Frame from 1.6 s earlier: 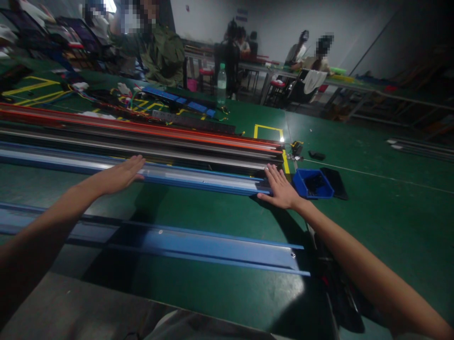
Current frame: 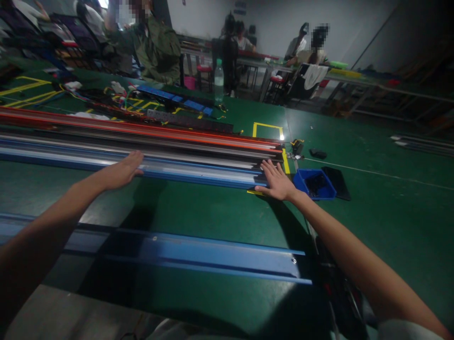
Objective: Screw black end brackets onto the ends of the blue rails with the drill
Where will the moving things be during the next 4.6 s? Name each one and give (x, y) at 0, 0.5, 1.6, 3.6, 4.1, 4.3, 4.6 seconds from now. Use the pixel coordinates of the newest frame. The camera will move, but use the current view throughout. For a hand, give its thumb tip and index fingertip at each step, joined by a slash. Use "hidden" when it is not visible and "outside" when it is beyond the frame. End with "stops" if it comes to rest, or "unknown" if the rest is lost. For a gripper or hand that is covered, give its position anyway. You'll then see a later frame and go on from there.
blue rail with silver strip: (145, 170) (144, 170) (156, 172) stops
blue channel rail: (140, 246) (140, 246) (140, 226) (155, 208) (159, 207) stops
left hand: (138, 170)/(141, 158) (150, 169)/(152, 155) (152, 235)/(158, 212) (96, 199)/(97, 192) (101, 195)/(107, 189) unknown
right hand: (254, 189)/(259, 163) (253, 186)/(261, 160) (268, 251)/(265, 220) unknown

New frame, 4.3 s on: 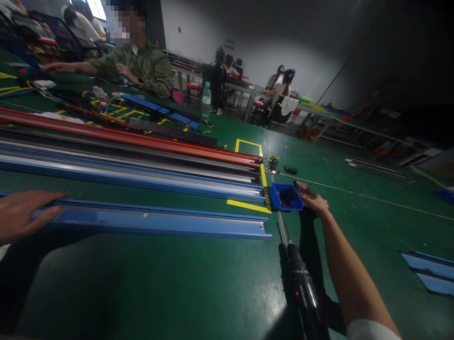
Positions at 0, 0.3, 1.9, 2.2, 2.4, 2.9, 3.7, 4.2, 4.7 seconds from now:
blue channel rail: (131, 220) (132, 220) (111, 217) (114, 217) (101, 217) (108, 219) (119, 223) stops

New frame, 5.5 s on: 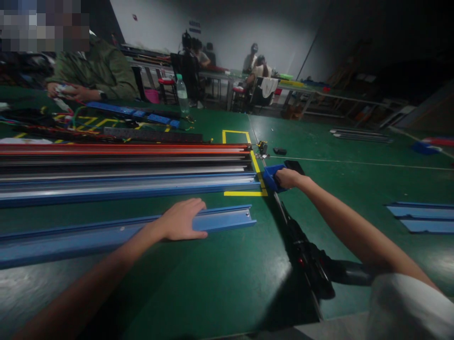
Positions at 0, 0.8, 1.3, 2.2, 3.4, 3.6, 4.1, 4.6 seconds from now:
blue channel rail: (121, 235) (117, 237) (112, 238) (108, 242) stops
left hand: (207, 234)/(205, 213) (206, 233)/(203, 213) (195, 235)/(194, 215) (193, 244)/(192, 220) (231, 207)/(231, 208) (227, 203)/(228, 202) (222, 203)/(226, 204) (222, 203)/(226, 204)

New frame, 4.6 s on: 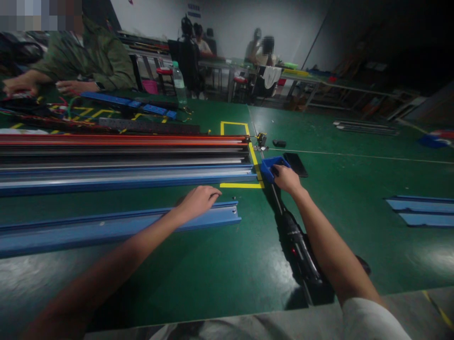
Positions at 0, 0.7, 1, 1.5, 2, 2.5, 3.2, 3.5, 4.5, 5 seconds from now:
blue channel rail: (108, 230) (108, 230) (106, 231) (106, 233) (105, 234) (101, 234) (112, 234) (108, 234) (94, 236) (86, 237)
black end bracket: hidden hidden hidden hidden (241, 197) (240, 200) (231, 216) (230, 216) (219, 218) (211, 221)
left hand: (218, 195)/(222, 196) (225, 203)/(222, 198) (222, 206)/(217, 206) (214, 210)/(209, 211) (212, 212)/(207, 213) (212, 212)/(207, 213) (212, 212)/(206, 212) (212, 212)/(206, 212) (204, 212)/(198, 214) (217, 213)/(218, 201)
right hand: (274, 173)/(272, 166) (275, 172)/(276, 172) (277, 166)/(278, 164) (277, 164)/(275, 159) (240, 192)/(243, 193) (241, 197)/(242, 199) (238, 215)/(233, 210) (238, 217)/(233, 212) (219, 235)/(222, 217) (228, 234)/(221, 205)

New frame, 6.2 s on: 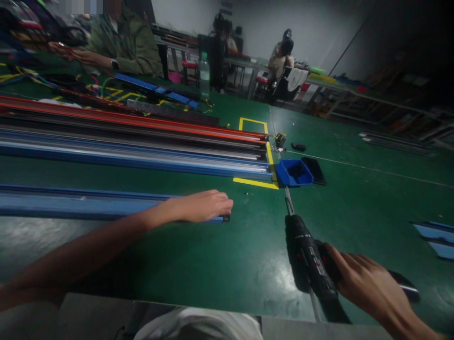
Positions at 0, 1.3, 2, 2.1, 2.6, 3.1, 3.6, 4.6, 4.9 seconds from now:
black cordless drill: (319, 266) (292, 218) (287, 221) (287, 220) (285, 219) (285, 218) (294, 223) stops
left hand: (230, 214)/(225, 218) (225, 190)/(223, 191) (222, 188)/(221, 192) (222, 188)/(221, 192) (222, 190)/(221, 193) (222, 192)/(222, 192) (222, 199)/(223, 198) (219, 194)/(226, 184) (222, 198)/(227, 189)
right hand: (338, 266)/(320, 249) (298, 238)/(277, 227) (293, 238)/(275, 232) (294, 239)/(275, 232) (294, 239)/(276, 233) (295, 240)/(278, 234) (300, 244)/(277, 242) (298, 237)/(282, 240) (299, 235)/(286, 239)

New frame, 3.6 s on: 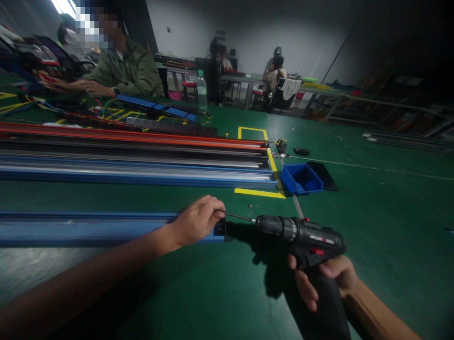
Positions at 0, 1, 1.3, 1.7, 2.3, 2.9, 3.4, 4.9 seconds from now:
blue channel rail: (101, 230) (101, 230) (101, 230) (103, 228) (95, 223) (91, 224) (92, 222) (95, 223)
black cordless drill: (314, 246) (313, 243) (315, 240) (315, 235) (305, 229) (307, 232) (304, 236) (300, 238)
black end bracket: (223, 230) (223, 230) (223, 230) (225, 232) (215, 224) (215, 224) (218, 225) (218, 227)
small screw: (224, 212) (226, 208) (230, 200) (237, 190) (221, 198) (221, 221) (223, 232) (223, 233)
left hand: (221, 214)/(223, 213) (218, 210)/(226, 196) (222, 214)/(228, 202) (225, 246)/(227, 231) (214, 237)/(218, 225) (213, 240)/(217, 222) (220, 218)/(217, 222) (220, 217)/(216, 221)
right hand: (321, 267)/(291, 264) (317, 257)/(297, 262) (318, 255)/(302, 260) (321, 261)/(298, 251) (313, 254)/(292, 248) (318, 255)/(299, 254) (314, 261)/(295, 258) (308, 262)/(291, 264)

